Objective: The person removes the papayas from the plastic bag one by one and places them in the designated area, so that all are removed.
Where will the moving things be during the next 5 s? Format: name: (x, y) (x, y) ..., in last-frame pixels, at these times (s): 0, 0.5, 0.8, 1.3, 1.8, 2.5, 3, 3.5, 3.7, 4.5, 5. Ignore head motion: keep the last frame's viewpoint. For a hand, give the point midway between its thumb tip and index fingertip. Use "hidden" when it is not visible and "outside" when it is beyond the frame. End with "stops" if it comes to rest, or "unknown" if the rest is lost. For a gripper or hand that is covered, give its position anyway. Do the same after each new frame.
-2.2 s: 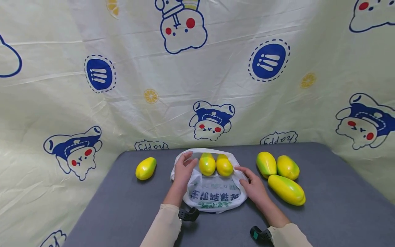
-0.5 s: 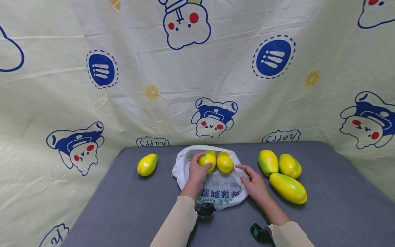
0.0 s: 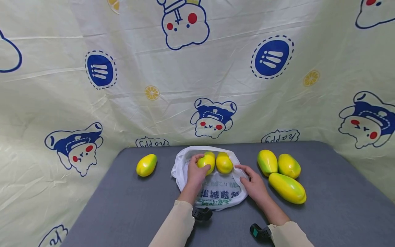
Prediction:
yellow-green papaya: (207, 163) (205, 164) (205, 158) (183, 150) (169, 152) (166, 160) (167, 162) (168, 163) (168, 163) (165, 165) (165, 165)
left hand: (213, 159) (211, 160) (210, 155) (190, 148) (176, 149) (173, 156) (174, 159) (175, 159) (174, 159) (171, 152) (189, 151)

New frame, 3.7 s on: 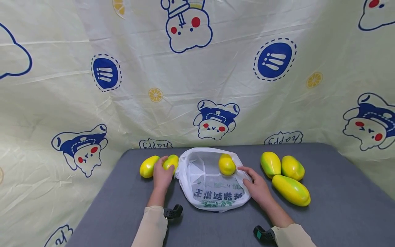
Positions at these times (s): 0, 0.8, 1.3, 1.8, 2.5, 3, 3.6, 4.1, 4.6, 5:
yellow-green papaya: (226, 165) (226, 165) (226, 165) (226, 165) (228, 164) (229, 164) (229, 164) (228, 164) (224, 164) (219, 164)
left hand: (177, 160) (175, 153) (192, 153) (212, 155) (232, 156) (238, 158) (239, 160) (238, 161) (233, 161) (227, 163)

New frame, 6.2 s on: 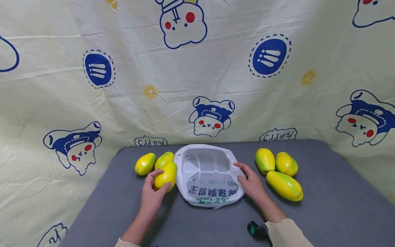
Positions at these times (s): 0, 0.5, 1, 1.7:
yellow-green papaya: (166, 176) (161, 182) (155, 183) (153, 183)
left hand: (174, 175) (169, 180) (163, 182) (158, 180)

